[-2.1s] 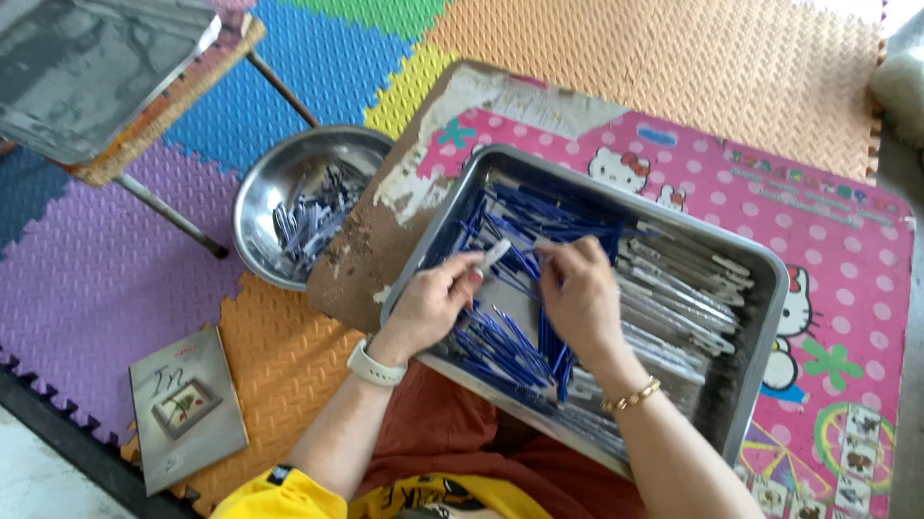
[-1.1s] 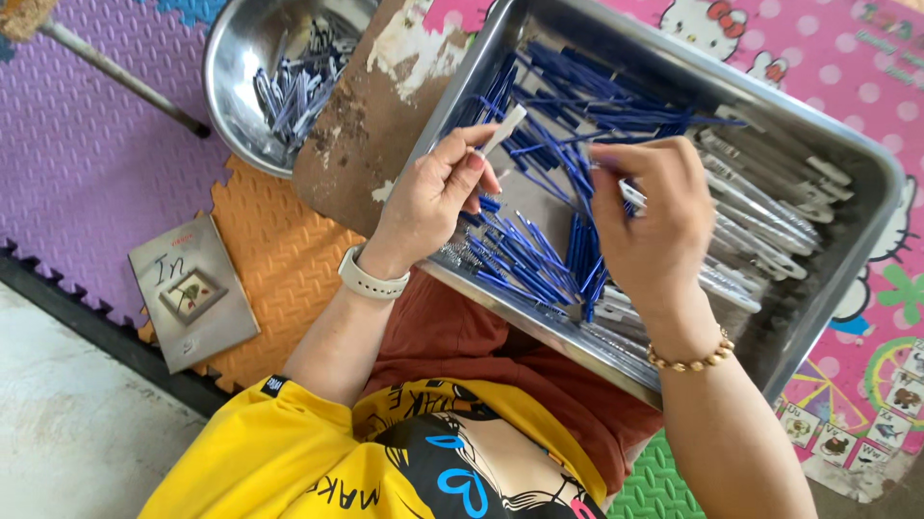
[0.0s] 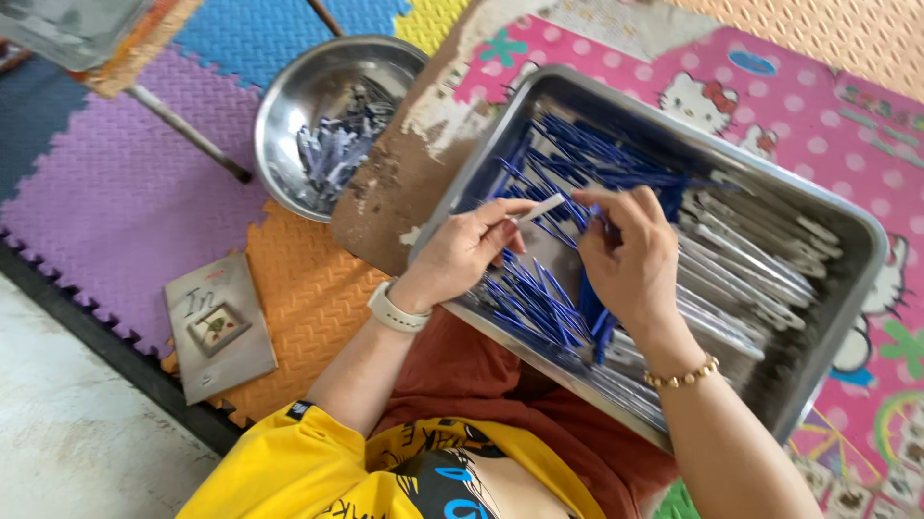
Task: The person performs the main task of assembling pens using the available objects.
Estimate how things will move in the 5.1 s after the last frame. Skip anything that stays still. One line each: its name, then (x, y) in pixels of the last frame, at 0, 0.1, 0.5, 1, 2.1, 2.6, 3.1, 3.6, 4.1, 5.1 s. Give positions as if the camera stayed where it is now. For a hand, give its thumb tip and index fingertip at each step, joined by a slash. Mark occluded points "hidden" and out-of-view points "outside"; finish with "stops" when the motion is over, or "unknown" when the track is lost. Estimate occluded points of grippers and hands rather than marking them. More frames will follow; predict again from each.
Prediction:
clear pen barrel with white clip: (528, 215) (532, 227) (541, 232) (540, 231) (543, 245) (522, 219) (526, 221) (532, 226) (533, 226) (533, 236)
thin blue pen plunger: (602, 219) (617, 221) (621, 231) (617, 230) (639, 224) hidden hidden hidden hidden hidden
thin blue pen plunger: hidden hidden hidden hidden hidden hidden hidden (599, 219) (585, 215) (578, 217)
left hand: (513, 227)/(540, 214) (515, 231)/(544, 219) (524, 238)/(552, 225) (523, 237)/(552, 225) (528, 244)/(557, 231) (508, 231)/(537, 213) (511, 231)/(537, 215) (517, 234)/(544, 222) (516, 234)/(543, 223) (517, 243)/(544, 233)
right hand: (591, 229)/(578, 196) (597, 224)/(592, 190) (582, 220)/(590, 192) (585, 218)/(580, 212) (619, 219)/(592, 185) (633, 224)/(636, 215) (594, 233)/(609, 227) (595, 235)/(602, 225) (609, 233)/(602, 214) (591, 210)/(595, 202)

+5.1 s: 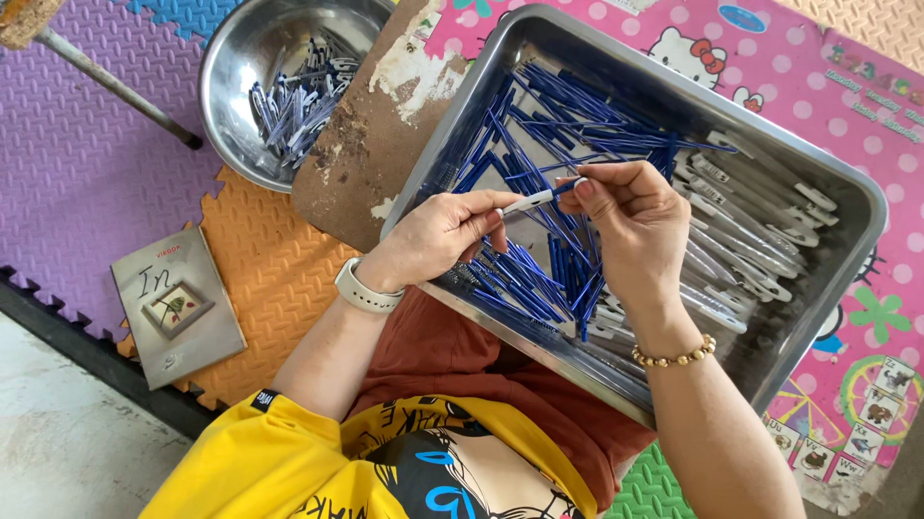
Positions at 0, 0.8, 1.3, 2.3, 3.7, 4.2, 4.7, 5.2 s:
clear pen barrel with white clip: (515, 208) (518, 206) (518, 208) (519, 210) (498, 201) (503, 209) (501, 227) (513, 220)
left hand: (498, 216)/(528, 205) (501, 213)/(532, 204) (501, 215)/(530, 203) (500, 218)/(532, 204) (493, 219)/(517, 193) (498, 222)/(517, 201) (514, 254)/(528, 215) (504, 235)/(535, 203)
right hand: (578, 180)/(582, 170) (568, 188)/(566, 175) (568, 188)/(566, 182) (562, 186)/(564, 190) (502, 249)/(530, 178) (522, 232)/(536, 182) (549, 208)/(560, 193) (552, 204)/(567, 200)

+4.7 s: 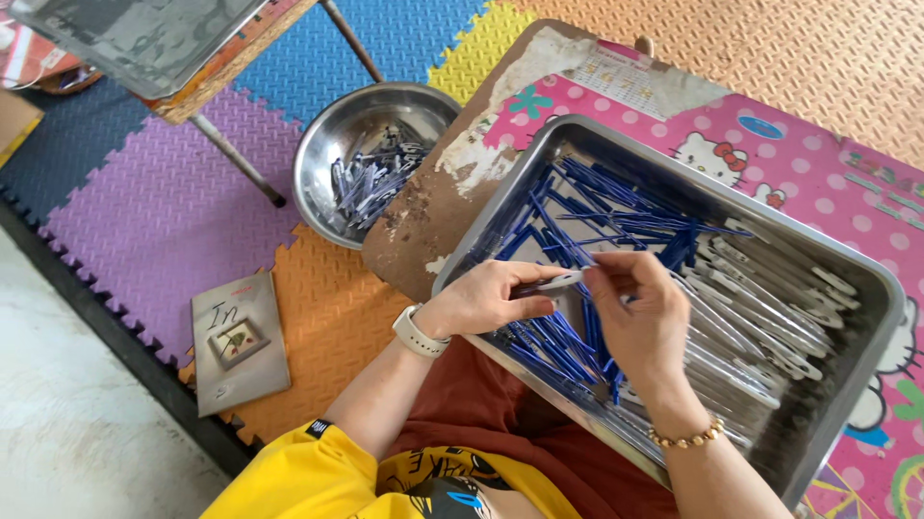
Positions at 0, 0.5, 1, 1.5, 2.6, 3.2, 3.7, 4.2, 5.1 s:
left hand: (557, 307)/(570, 275) (548, 291)/(577, 266) (553, 298)/(575, 267) (552, 291)/(575, 269) (553, 289)/(574, 265) (556, 290)/(576, 274) (548, 295)/(569, 275) (544, 281)/(560, 266) (550, 295)/(567, 265)
right hand: (590, 270)/(600, 258) (592, 268)/(606, 266) (572, 281)/(591, 271) (581, 281)/(588, 267) (570, 297)/(579, 248) (588, 274)/(592, 257) (574, 288)/(583, 270) (582, 273)/(585, 262) (569, 289)/(577, 261)

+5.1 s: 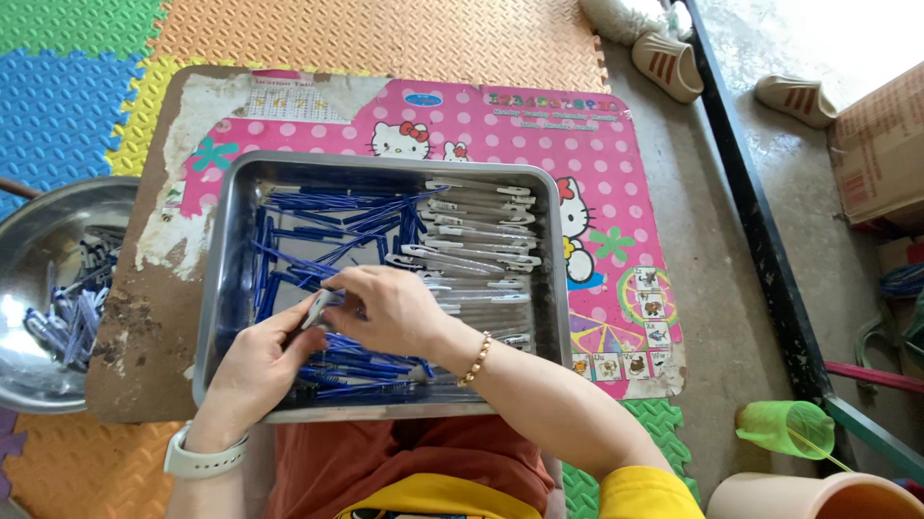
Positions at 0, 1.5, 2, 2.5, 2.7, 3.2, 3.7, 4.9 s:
clear pen barrel with white clip: (313, 311) (306, 321) (301, 309) (303, 307) (301, 308) (293, 298) (215, 281) hidden
left hand: (317, 329)/(324, 292) (312, 329)/(324, 299) (310, 321)/(320, 304) (308, 316)/(320, 294) (312, 315)/(318, 297) (301, 308)/(313, 289) (216, 304)/(209, 269) (283, 340)/(275, 325)
right hand: (326, 314)/(324, 285) (323, 345)/(304, 285) (331, 307)/(309, 272) (339, 296)/(307, 260) (332, 313)/(301, 271) (343, 289)/(314, 253) (351, 295)/(347, 285) (372, 293)/(350, 264)

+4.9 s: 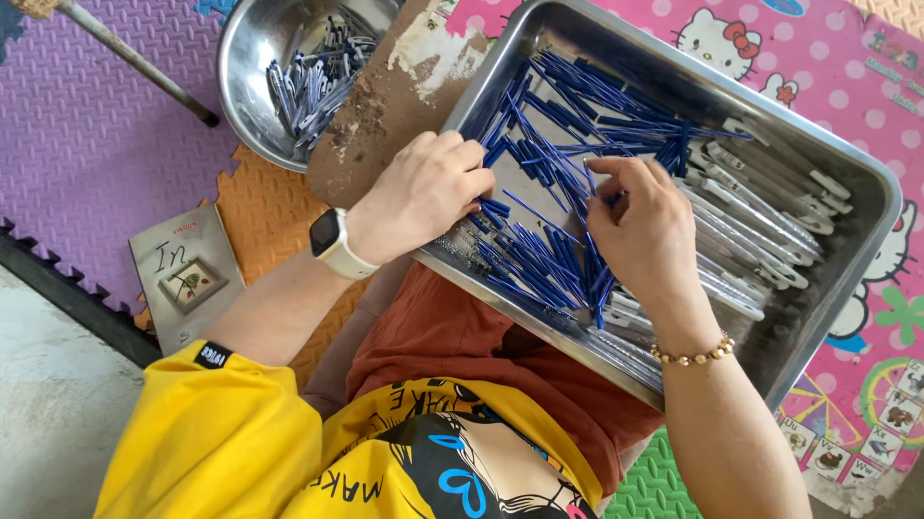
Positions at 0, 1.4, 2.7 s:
blue ink refill: hidden (549, 211) (602, 212)
left hand: (478, 206)/(481, 188) (529, 212)/(526, 206) (554, 124)/(563, 100)
right hand: (595, 209)/(593, 166) (553, 220)/(552, 199) (625, 173)/(621, 176)

